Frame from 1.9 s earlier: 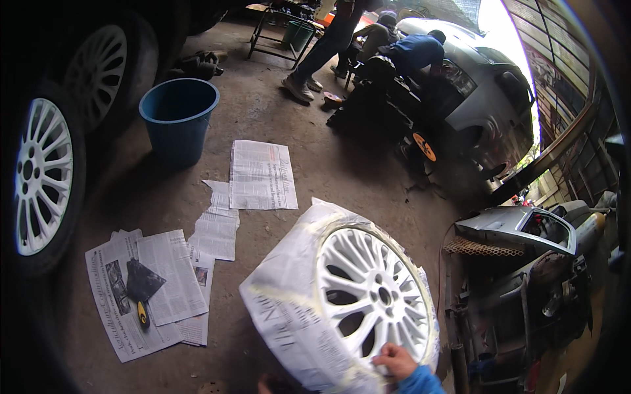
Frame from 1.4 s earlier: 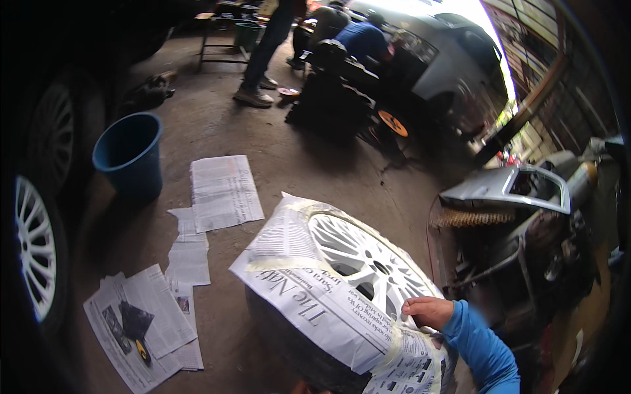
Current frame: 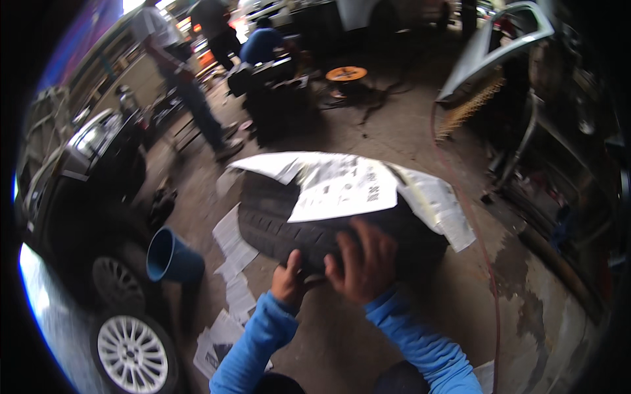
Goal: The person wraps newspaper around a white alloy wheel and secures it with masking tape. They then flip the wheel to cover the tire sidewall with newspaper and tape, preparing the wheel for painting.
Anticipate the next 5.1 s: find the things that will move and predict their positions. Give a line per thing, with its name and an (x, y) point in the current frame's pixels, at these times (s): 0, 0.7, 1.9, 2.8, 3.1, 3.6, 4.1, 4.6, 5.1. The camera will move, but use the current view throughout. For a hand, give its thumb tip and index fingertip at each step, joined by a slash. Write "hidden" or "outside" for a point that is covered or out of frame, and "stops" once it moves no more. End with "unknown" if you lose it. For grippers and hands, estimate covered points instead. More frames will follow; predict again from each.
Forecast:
white alloy wheel with newspaper-masked tire: (340, 217) (332, 185) (343, 151) (322, 152) (308, 162) (295, 179) (275, 187) (299, 171) (323, 165)
left hand: (291, 249)/(306, 248) (291, 224)/(286, 225) (261, 140)/(262, 140) (294, 207)/(266, 200) (254, 225)/(239, 218) (210, 257)/(208, 247) (201, 274)/(203, 258) (212, 205)/(219, 195) (227, 179)/(234, 170)
right hand: (332, 256)/(342, 235) (341, 192)/(344, 177) (349, 118)/(354, 112) (363, 93)/(364, 91) (316, 102)/(323, 99) (252, 142)/(259, 136) (274, 134)/(280, 131) (346, 133)/(351, 132) (399, 142)/(402, 141)

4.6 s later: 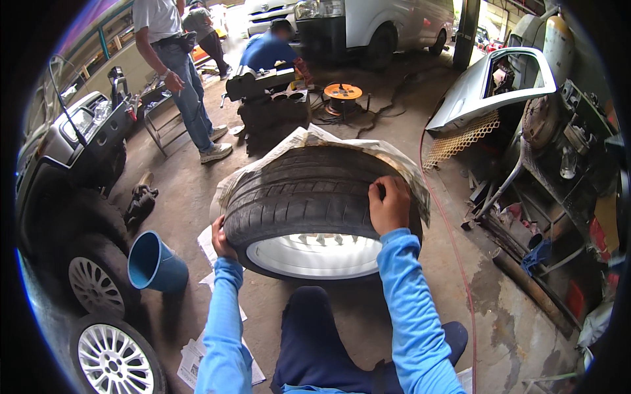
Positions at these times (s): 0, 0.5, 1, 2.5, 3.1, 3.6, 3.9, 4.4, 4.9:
white alloy wheel with newspaper-masked tire: (317, 210) (343, 209) (345, 213) (353, 217) (359, 213) (334, 207) (333, 207) (357, 212) (356, 212)
roll of masking tape: hidden hidden hidden hidden hidden (410, 389) (404, 388) (436, 378) (472, 362)
left hand: (220, 231)/(224, 217) (242, 210)/(244, 196) (258, 212)/(254, 197) (266, 202)/(262, 191) (257, 204)/(255, 190) (224, 191)/(226, 181) (231, 191)/(234, 181) (253, 204)/(251, 191) (260, 204)/(257, 191)
right hand: (372, 187)/(377, 187) (414, 197)/(416, 197) (429, 196)/(430, 192) (439, 226)/(450, 211) (445, 345)/(455, 335) (428, 392)/(430, 391) outside (410, 385)/(411, 386) (471, 364)/(472, 364)

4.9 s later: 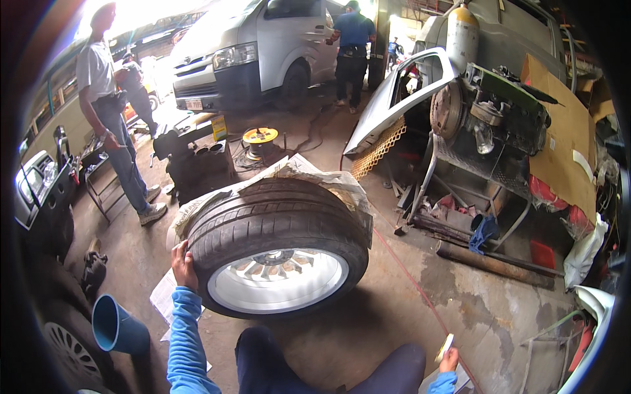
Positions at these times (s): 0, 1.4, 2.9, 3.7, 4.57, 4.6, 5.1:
white alloy wheel with newspaper-masked tire: (274, 243) (275, 244) (236, 252) (232, 253) (234, 255) (234, 255) (239, 254)
roll of masking tape: (445, 348) (325, 276) (248, 281) (223, 274) (269, 293) (271, 294) (285, 294)
left hand: (189, 253)/(186, 242) (194, 230)/(186, 233) (211, 256)/(216, 243) (223, 269)/(219, 263) stops
right hand: (446, 350)/(447, 349) (337, 275)/(331, 266) (260, 293)/(262, 278) (228, 290)/(235, 275) (270, 290)/(273, 277) (271, 292)/(274, 279) (287, 292)/(288, 285)

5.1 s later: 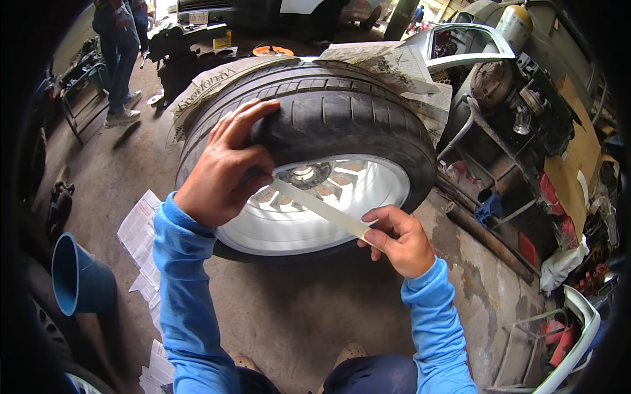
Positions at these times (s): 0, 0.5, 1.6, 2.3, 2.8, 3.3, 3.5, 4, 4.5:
white alloy wheel with newspaper-masked tire: (308, 158) (322, 156) (327, 151) (310, 153) (295, 159) (285, 161) stops
roll of masking tape: (377, 233) (369, 225) (352, 244) (349, 309) stops
strip of masking tape: (315, 205) (310, 204) (310, 206) (297, 208) (292, 184) (298, 181) (292, 171) (291, 168) (290, 165)
left hand: (263, 180)/(263, 173) (259, 184)/(260, 175) (259, 188)/(255, 180) (260, 188)/(262, 177) (256, 186)/(271, 165) (260, 183)/(272, 162) (265, 184)/(265, 170) (268, 179)/(270, 168) (267, 175)/(270, 167)
right hand: (365, 231)/(364, 219) (355, 226)/(358, 218) (368, 239)/(364, 240) (350, 243)/(353, 232) (305, 186)/(305, 176) (319, 180)/(319, 174) (307, 178)/(308, 173) (312, 174)/(308, 168) (312, 173)/(304, 168)

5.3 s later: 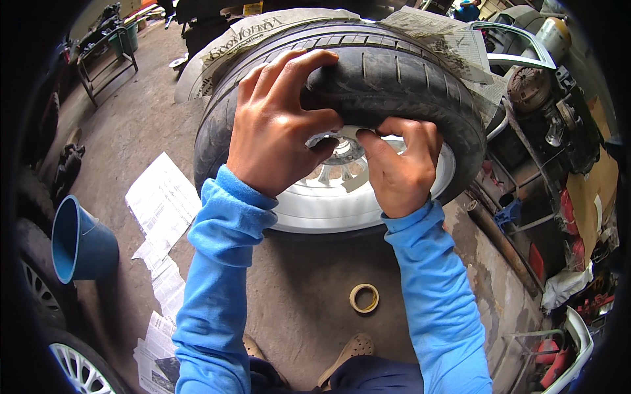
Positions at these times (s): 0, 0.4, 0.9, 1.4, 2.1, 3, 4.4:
white alloy wheel with newspaper-masked tire: (341, 128) (343, 127) (347, 127) (353, 126) (372, 121) stops
strip of masking tape: (347, 132) (347, 131) (362, 136) (367, 131) (363, 130) (362, 130) (377, 130)
left hand: (322, 141)/(329, 128) (320, 139)/(330, 128) (321, 139)/(324, 136) (321, 137)/(323, 136) (318, 134)/(316, 133) stops
right hand: (373, 147)/(364, 136) (373, 143)/(363, 129) (389, 149)/(392, 141) (399, 144)/(399, 136) (394, 146)/(393, 134) (397, 146)/(393, 132) (417, 145)/(418, 134)

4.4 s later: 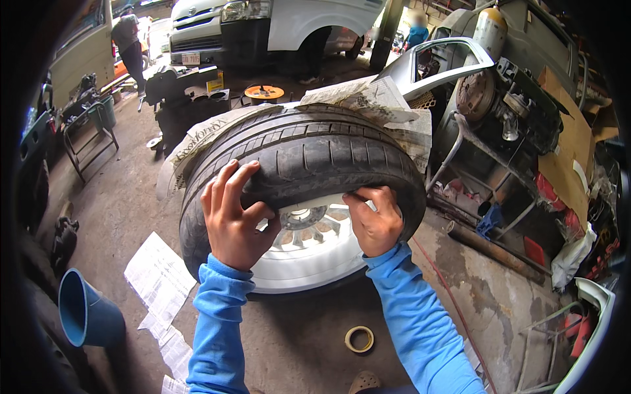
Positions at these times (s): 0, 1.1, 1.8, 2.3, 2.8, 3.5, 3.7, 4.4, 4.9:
white alloy wheel with newspaper-masked tire: (303, 197) (312, 196) (312, 197) (311, 198) (303, 198) (302, 196) (303, 196) (307, 190) (326, 195)
left hand: (269, 217)/(265, 217) (264, 217)/(261, 217) (264, 219)/(261, 219) (264, 218)/(260, 218) (267, 219)/(263, 220) (269, 216)/(262, 215) (267, 216)/(261, 215) (284, 211)/(265, 159) (281, 206)/(256, 155)
right hand: (352, 203)/(347, 196) (349, 207)/(344, 198) (357, 200)/(354, 192) (359, 199)/(359, 196) (361, 201)/(361, 199) (358, 197)/(363, 196) (358, 197)/(362, 192) (341, 192)/(337, 177) (378, 196)/(393, 168)

